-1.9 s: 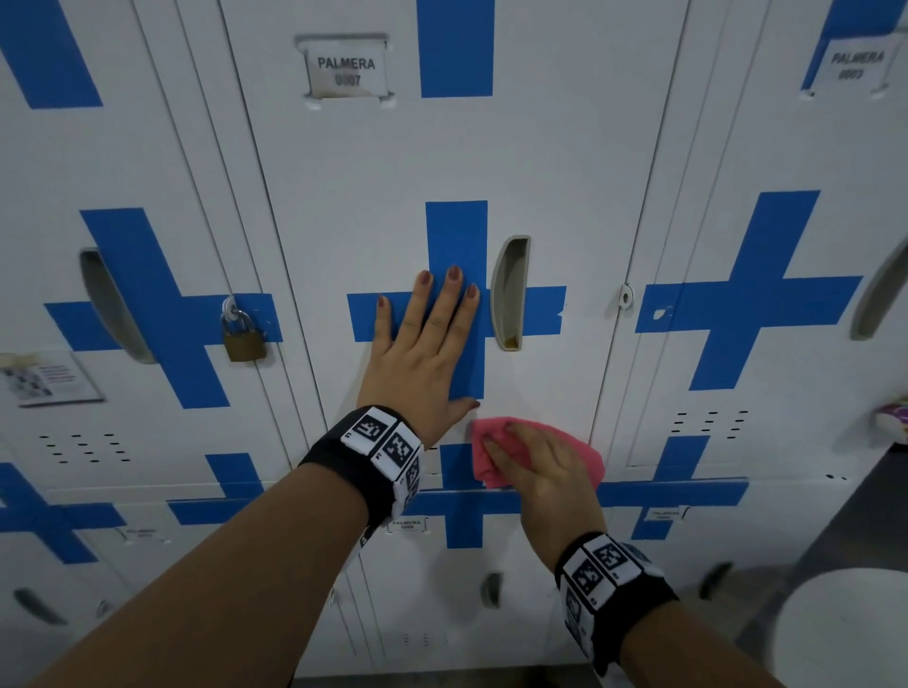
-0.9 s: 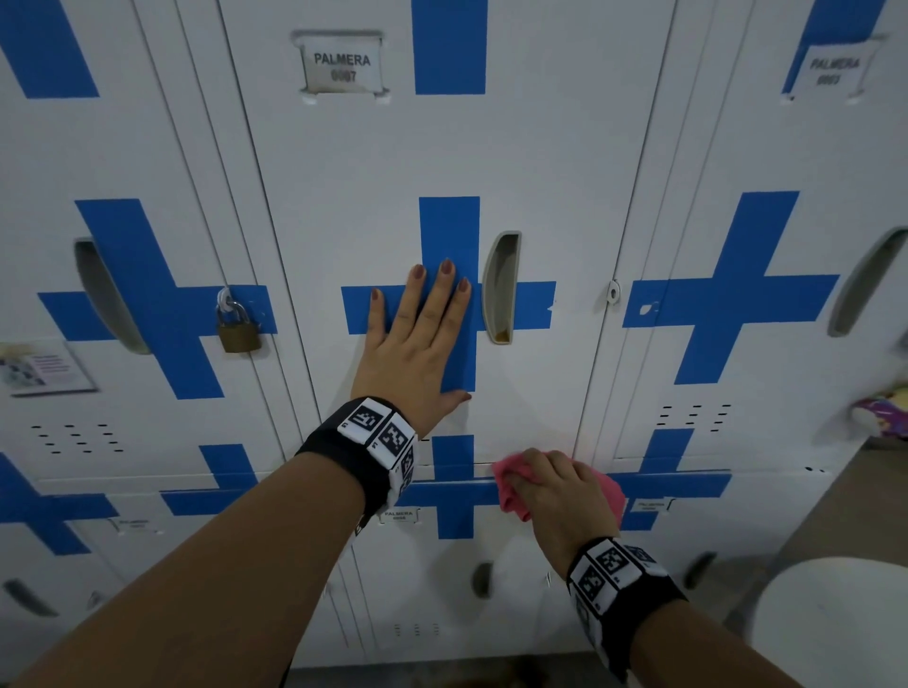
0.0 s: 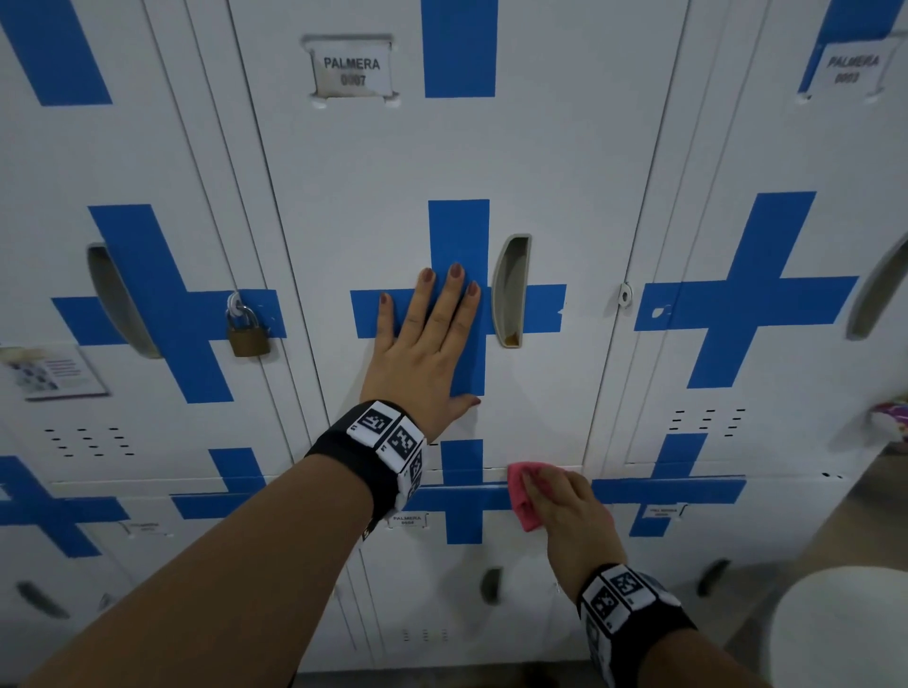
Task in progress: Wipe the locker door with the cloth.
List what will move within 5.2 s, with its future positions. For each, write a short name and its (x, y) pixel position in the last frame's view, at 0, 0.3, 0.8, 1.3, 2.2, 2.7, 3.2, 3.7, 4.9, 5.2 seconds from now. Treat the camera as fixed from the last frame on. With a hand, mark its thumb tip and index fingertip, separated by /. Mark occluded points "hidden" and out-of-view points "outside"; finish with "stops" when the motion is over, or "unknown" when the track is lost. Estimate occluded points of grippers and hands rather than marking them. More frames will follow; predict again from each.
pink cloth: (533, 492) (494, 496) (536, 487) (481, 495) (542, 394) (540, 327) (532, 357) (527, 262) (496, 288) (497, 326)
right hand: (556, 565)/(526, 489) (501, 587)/(481, 496) (558, 532)/(537, 476) (507, 579)/(482, 495) (562, 394)/(549, 379) (545, 364)/(548, 301) (549, 377)/(535, 347) (544, 273)/(543, 216) (515, 324)/(514, 286) (521, 360)/(511, 332)

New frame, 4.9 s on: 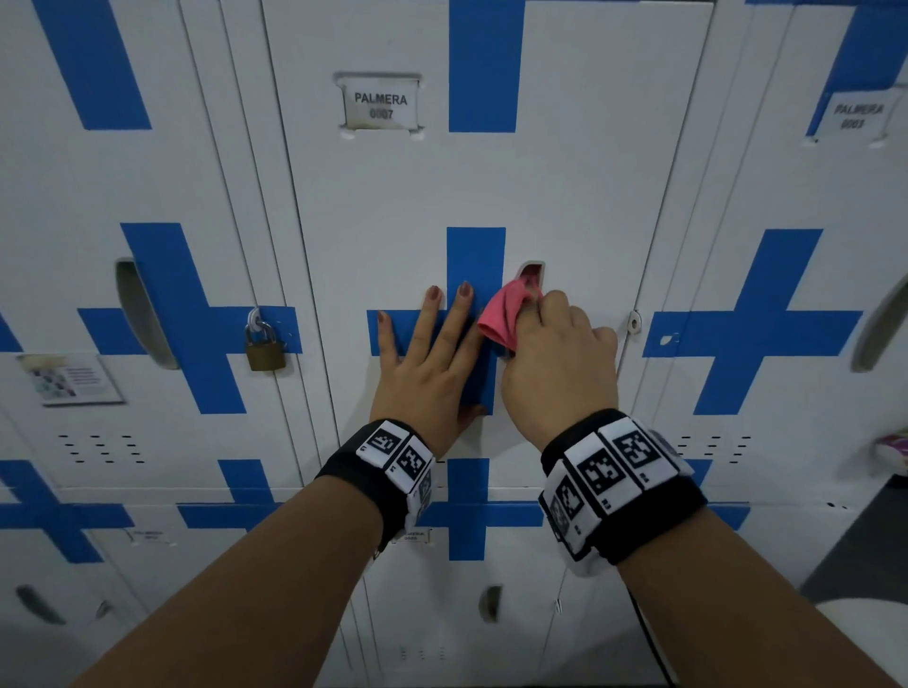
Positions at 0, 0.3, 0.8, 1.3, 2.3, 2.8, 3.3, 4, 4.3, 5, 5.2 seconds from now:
pink cloth: (508, 312) (508, 348) (506, 363) (507, 369) (509, 366) (520, 413) (524, 397) (508, 369) (523, 425) (541, 429) (528, 408)
left hand: (481, 409)/(478, 308) (481, 412)/(478, 309) (481, 411)/(478, 309) (478, 409)/(477, 308) (484, 414)/(479, 308) (481, 408)/(477, 308) (483, 407)/(477, 306) (480, 411)/(477, 309) (483, 409)/(477, 308) (504, 376)/(492, 313) (526, 401)/(514, 340)
right hand: (526, 347)/(526, 310) (530, 383)/(521, 355) (529, 388)/(519, 366) (522, 376)/(524, 368) (517, 390)/(516, 361) (513, 380)/(517, 375) (533, 347)/(530, 360) (529, 387)/(522, 363) (508, 378)/(514, 374) (542, 378)/(521, 362) (529, 369)/(513, 342)

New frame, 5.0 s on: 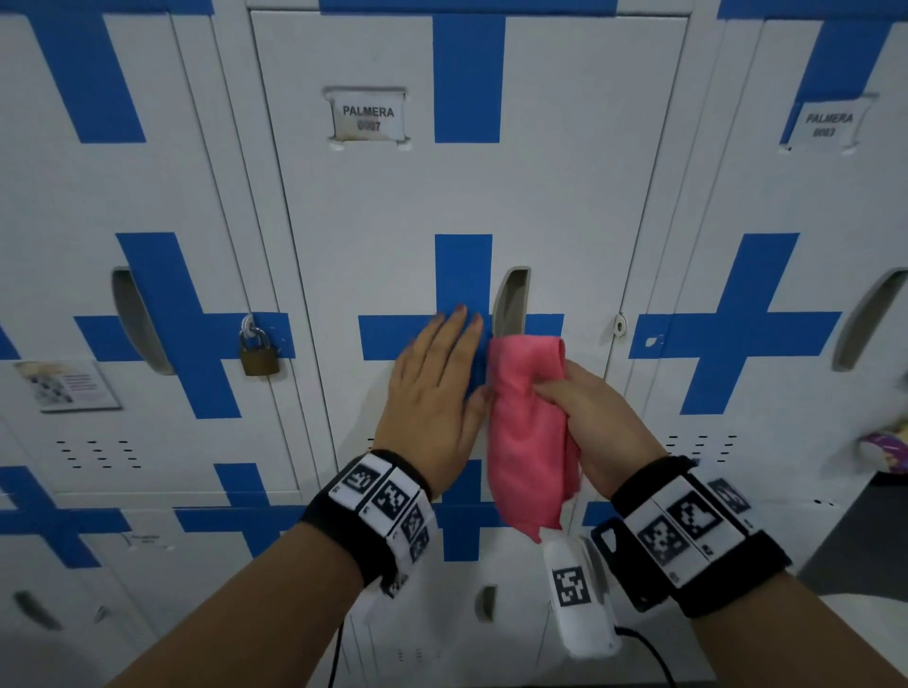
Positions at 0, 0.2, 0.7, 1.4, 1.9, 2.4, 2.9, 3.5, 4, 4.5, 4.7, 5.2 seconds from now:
pink cloth: (528, 430) (515, 410) (508, 319) (520, 334) (523, 340) (519, 352) (515, 371) (520, 400) (517, 359) (516, 362) (517, 364) (522, 405)
left hand: (491, 379)/(480, 317) (512, 403)/(500, 344) (514, 329)/(519, 297) (506, 340)/(526, 312) (514, 362)/(511, 281) (510, 362)/(509, 292) (507, 382)/(499, 361) (529, 393)/(514, 366) (516, 361)/(506, 275) (505, 365)/(510, 299) (507, 367)/(512, 303) (522, 399)/(516, 369)
right hand: (529, 381)/(509, 365) (515, 372)/(500, 345) (569, 338)/(577, 291) (563, 349)/(567, 264) (554, 346)/(562, 271) (555, 351)/(565, 269) (554, 355)/(564, 269) (547, 343)/(562, 273) (555, 349)/(562, 271) (560, 359)/(565, 272) (556, 354)/(562, 271) (548, 353)/(562, 272)

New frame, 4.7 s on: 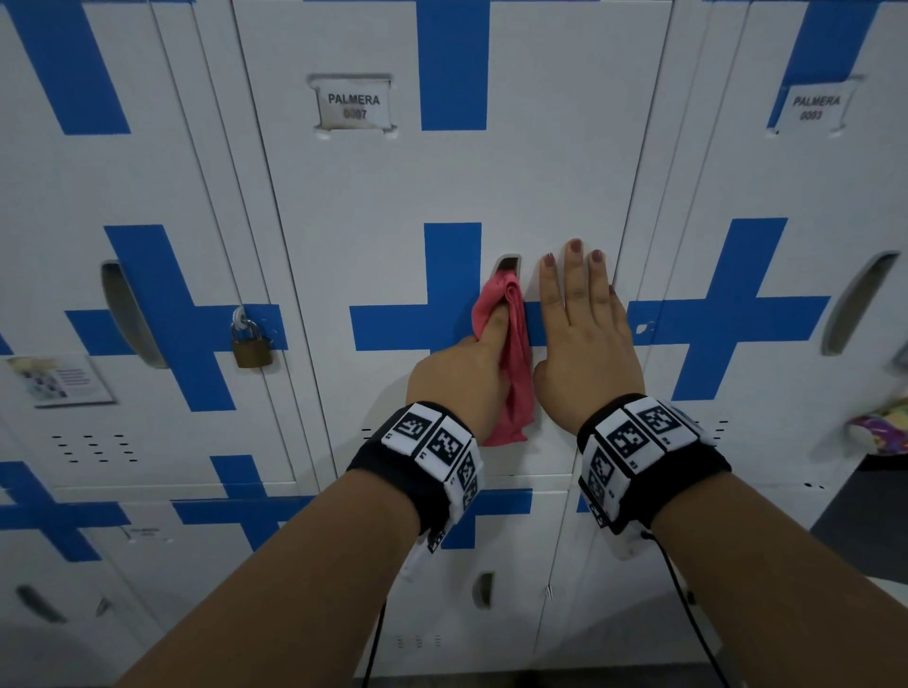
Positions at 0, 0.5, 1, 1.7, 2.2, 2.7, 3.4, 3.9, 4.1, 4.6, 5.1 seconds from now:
pink cloth: (508, 352) (514, 392) (517, 398) (493, 359) (479, 305) (495, 319) (476, 362) (508, 403) (490, 328) (524, 294) (511, 381)
left hand: (499, 355)/(503, 292) (513, 386)/(507, 357) (524, 390)/(520, 371) (469, 387)/(500, 339) (451, 345)/(470, 287) (485, 345)/(481, 269) (450, 404)/(470, 323) (468, 420)/(500, 392) (441, 356)/(471, 317) (488, 324)/(518, 287) (465, 425)/(501, 373)
right hand: (547, 341)/(552, 258) (538, 340)/(552, 260) (539, 343)/(552, 260) (558, 351)/(555, 256) (561, 355)/(554, 257) (559, 354)/(552, 259) (561, 355)/(552, 258) (542, 349)/(553, 259) (562, 352)/(553, 258) (562, 352)/(555, 260) (565, 340)/(558, 259)

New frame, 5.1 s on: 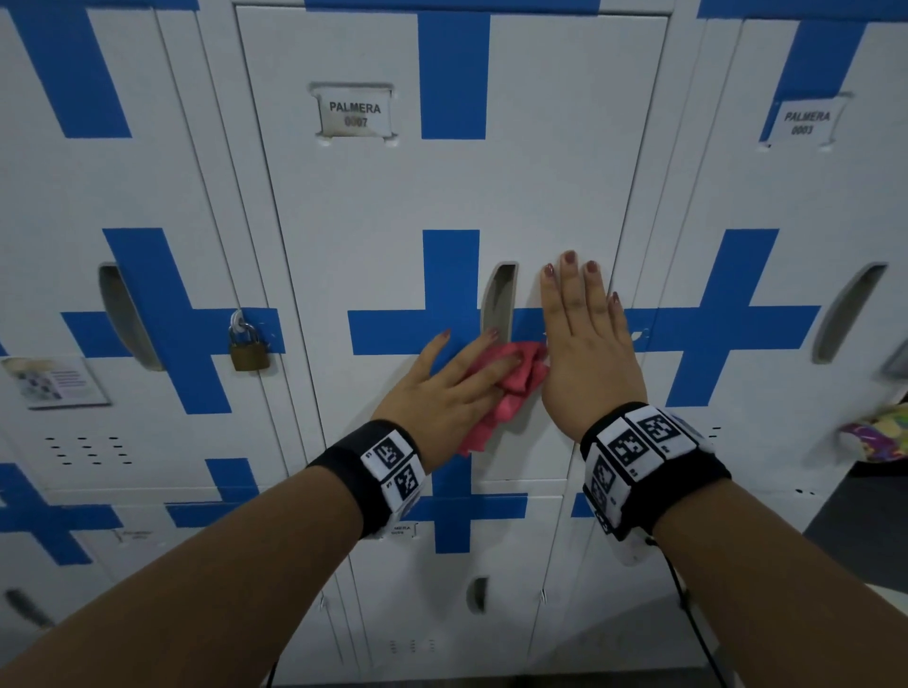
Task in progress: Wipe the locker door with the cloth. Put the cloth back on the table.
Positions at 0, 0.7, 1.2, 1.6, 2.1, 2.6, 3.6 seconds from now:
pink cloth: (508, 386) (438, 467) (433, 447) (440, 391) (483, 424) (836, 687) outside
left hand: (462, 430)/(498, 378) (396, 509)/(442, 461) (439, 456)/(439, 405) (457, 410)/(437, 315) (500, 463)/(453, 284) (784, 559)/(709, 384) outside
right hand: (562, 347)/(555, 266) (575, 359)/(556, 268) (566, 356)/(553, 267) (525, 358)/(547, 278) (478, 408)/(476, 355) (828, 646)/(786, 574) outside

